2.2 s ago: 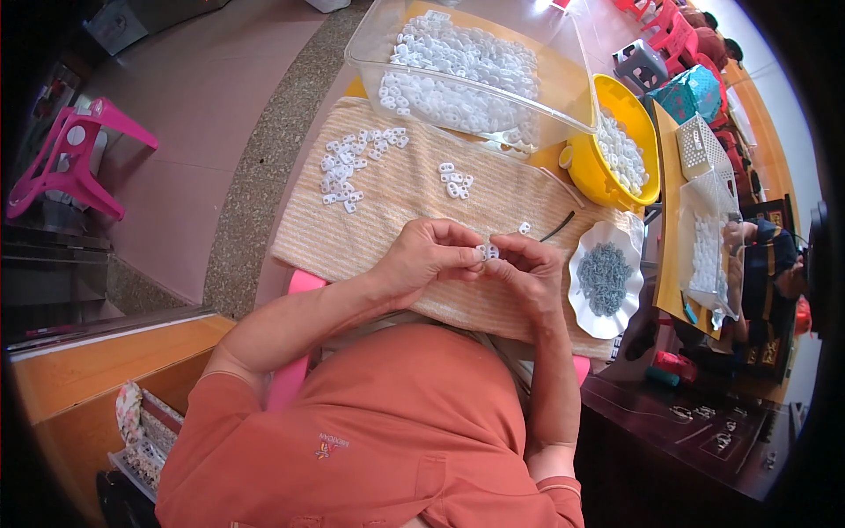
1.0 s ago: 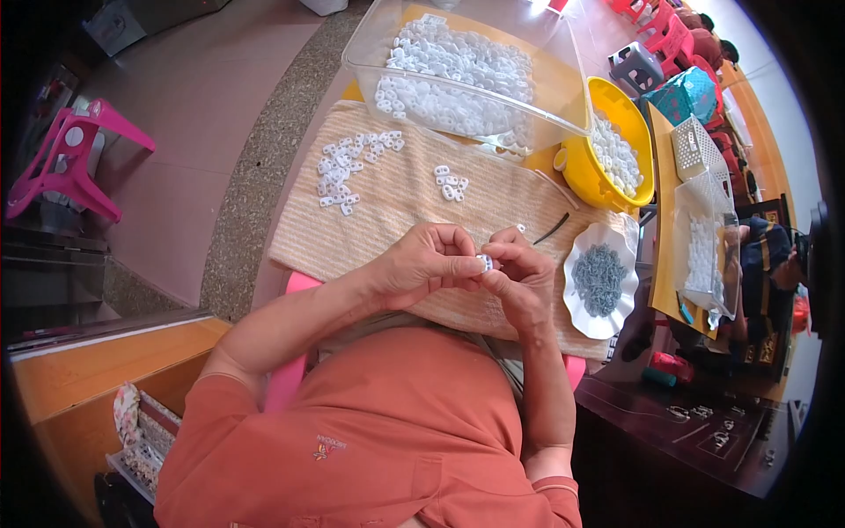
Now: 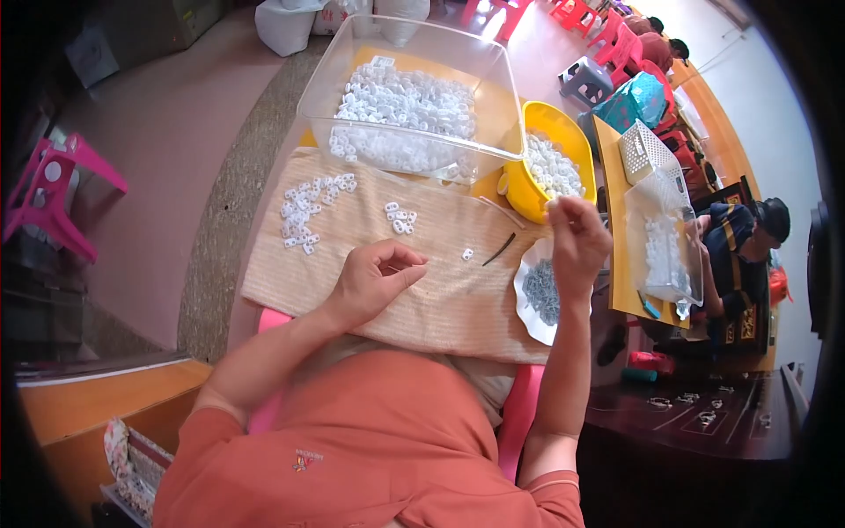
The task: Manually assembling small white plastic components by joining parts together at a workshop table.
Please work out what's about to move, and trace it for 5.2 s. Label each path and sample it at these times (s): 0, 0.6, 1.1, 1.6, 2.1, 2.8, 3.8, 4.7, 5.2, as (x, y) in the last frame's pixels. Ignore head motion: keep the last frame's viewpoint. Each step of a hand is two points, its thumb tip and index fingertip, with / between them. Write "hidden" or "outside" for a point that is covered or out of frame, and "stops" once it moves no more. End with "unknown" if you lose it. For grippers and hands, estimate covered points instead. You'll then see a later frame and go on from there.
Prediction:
small white plastic piece: hidden hidden hidden hidden hidden hidden hidden (416, 265) (432, 294)
left hand: (421, 273)/(420, 269) (403, 254)/(401, 247) (404, 259)/(401, 252) (403, 255)/(399, 252) (339, 210)/(334, 203) (331, 206)/(327, 204) (361, 217)/(364, 208) (411, 268)/(416, 259) (426, 293)/(433, 286)
right hand: (555, 206)/(559, 202) (573, 183)/(574, 172) (545, 168)/(538, 158) (556, 168)/(555, 159) (563, 251)/(563, 246) (547, 297)/(548, 288) (534, 319)/(542, 306) (518, 319)/(520, 313) (450, 301)/(448, 294)

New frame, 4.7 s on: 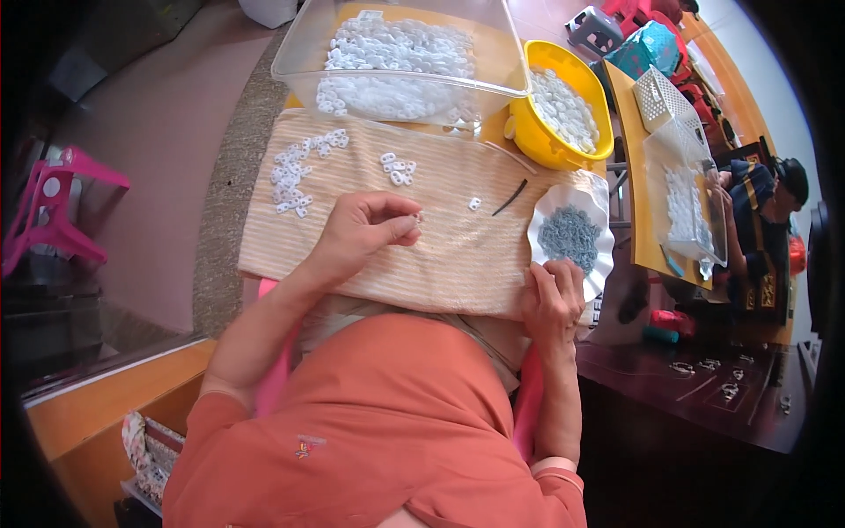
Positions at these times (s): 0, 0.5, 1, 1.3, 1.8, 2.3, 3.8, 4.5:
small white plastic piece: (417, 218) (437, 248) (438, 250) (439, 250) (439, 250) (439, 251) (434, 249) (433, 245)
left hand: (411, 221)/(417, 212) (429, 248)/(438, 240) (433, 252)/(441, 244) (432, 252)/(440, 244) (432, 251)/(439, 244) (432, 252)/(439, 244) (429, 249)/(436, 241) (427, 245)/(433, 239)
right hand: (534, 274)/(536, 267) (458, 255)/(455, 247) (450, 254)/(446, 248) (448, 254)/(446, 250) (447, 255)/(443, 250) (449, 255)/(446, 249) (401, 181)/(404, 172) (447, 205)/(446, 197)

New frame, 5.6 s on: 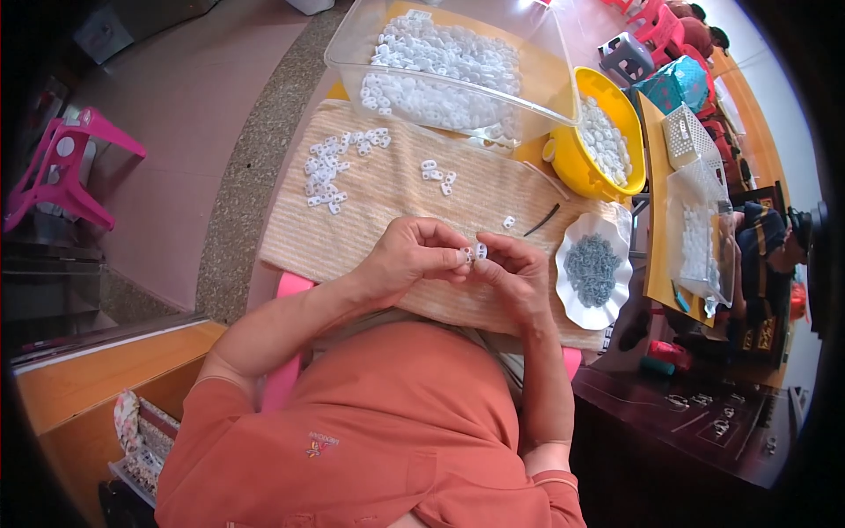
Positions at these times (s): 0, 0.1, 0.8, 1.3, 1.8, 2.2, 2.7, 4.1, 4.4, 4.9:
small white plastic piece: (467, 255) (466, 252) (465, 253) (466, 254) (468, 252) (469, 254) (474, 257) (552, 214) hidden hidden
small white plastic piece: (481, 251) (482, 251) (481, 253) (479, 253) (476, 252) (476, 254) (478, 256) (553, 214) hidden hidden
right hand: (477, 265)/(476, 237) (478, 264)/(479, 238) (478, 264)/(483, 238) (476, 266)/(478, 239) (473, 265)/(475, 240) (473, 266)/(475, 239) (477, 268)/(476, 242) (555, 217)/(559, 212) (609, 162)/(617, 151) (461, 185)/(461, 174)

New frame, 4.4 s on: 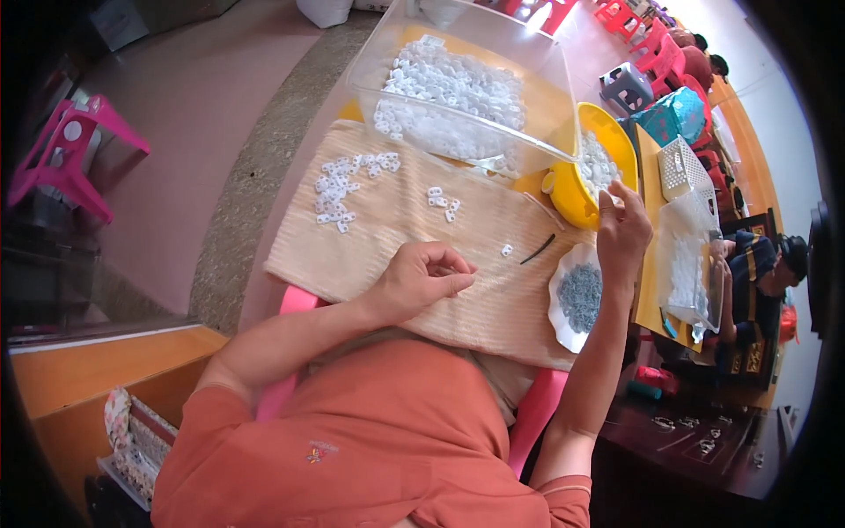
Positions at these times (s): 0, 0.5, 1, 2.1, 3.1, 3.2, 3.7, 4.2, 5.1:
small white plastic piece: hidden (450, 213) (453, 206) (462, 262) (460, 270) stops
left hand: (467, 279)/(467, 277) (469, 278)/(466, 274) (467, 272)/(465, 267) (460, 268)/(467, 255) (460, 278)/(464, 267) stops
right hand: (604, 194)/(612, 183) (464, 212)/(464, 200) (449, 207)/(451, 201) (471, 255)/(468, 251) (561, 321)/(570, 312) (559, 322)/(568, 313) (560, 321)/(567, 313) (554, 330)/(564, 324) (562, 329)/(569, 326)

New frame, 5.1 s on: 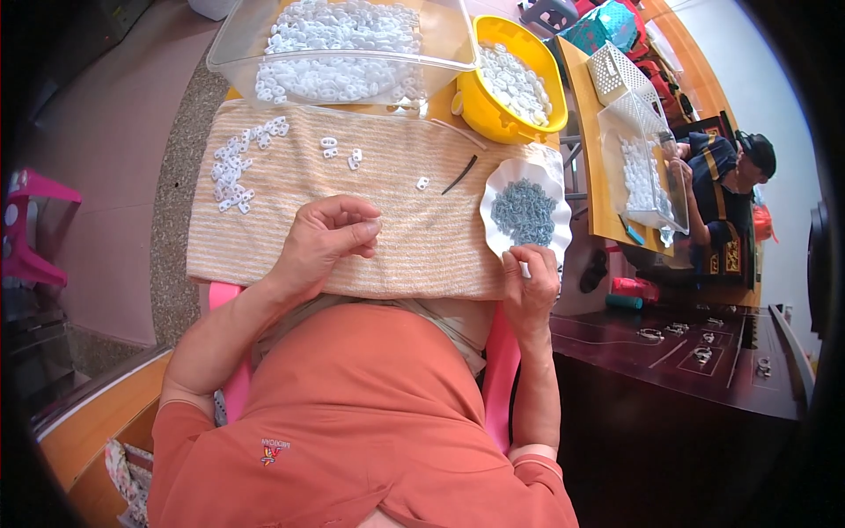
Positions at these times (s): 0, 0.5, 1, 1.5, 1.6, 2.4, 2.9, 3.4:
left hand: (372, 226)/(377, 214) (401, 264)/(410, 262) (400, 269)/(403, 280) (399, 271)/(400, 281) (399, 271)/(399, 281) (395, 260)/(395, 256) (393, 253)/(391, 251) (395, 248)/(398, 252)
right hand: (511, 256)/(517, 252) (439, 273)/(444, 267) (410, 278)/(419, 271) (409, 283)/(417, 271) (410, 282)/(416, 272) (412, 258)/(402, 259) (422, 255)/(420, 248) (474, 238)/(479, 220)

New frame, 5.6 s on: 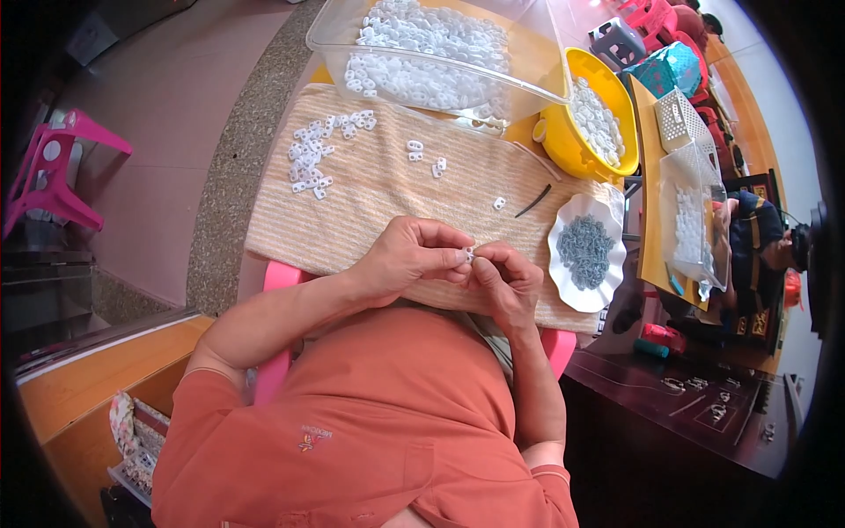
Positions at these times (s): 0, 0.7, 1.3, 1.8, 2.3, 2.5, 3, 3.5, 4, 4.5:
right hand: (477, 260)/(474, 255) (478, 259)/(473, 255) (476, 260)/(472, 256) (473, 263)/(469, 259) (478, 258)/(476, 258) (477, 259)/(477, 258) (507, 210)/(512, 203) (454, 172)/(450, 156) (455, 167)/(455, 158) (429, 154)/(431, 143)

